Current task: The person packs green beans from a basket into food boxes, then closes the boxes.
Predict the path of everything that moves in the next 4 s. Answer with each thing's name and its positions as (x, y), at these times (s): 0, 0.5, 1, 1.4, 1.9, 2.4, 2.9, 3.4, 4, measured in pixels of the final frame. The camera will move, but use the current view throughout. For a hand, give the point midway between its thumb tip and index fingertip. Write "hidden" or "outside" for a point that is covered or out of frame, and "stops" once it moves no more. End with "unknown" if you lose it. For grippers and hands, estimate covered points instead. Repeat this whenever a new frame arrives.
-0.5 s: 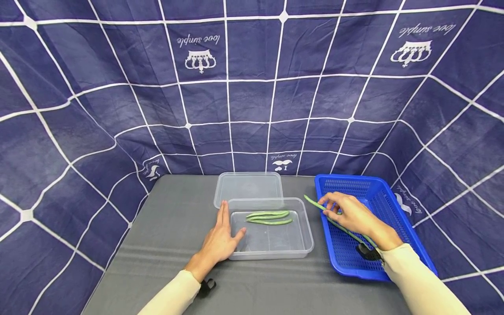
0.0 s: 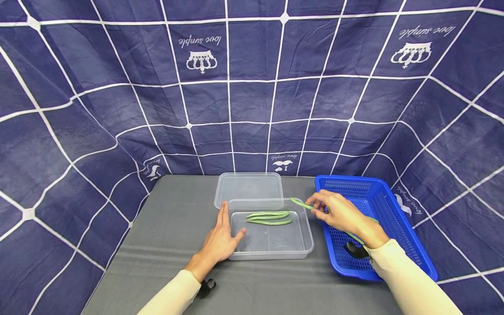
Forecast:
green bean: (313, 208) (294, 208) (281, 211) (274, 214) (272, 222) (271, 229) stops
right hand: (308, 211) (292, 211) (277, 213) (270, 217) (267, 224) (266, 226) (270, 223) (278, 220) (296, 212)

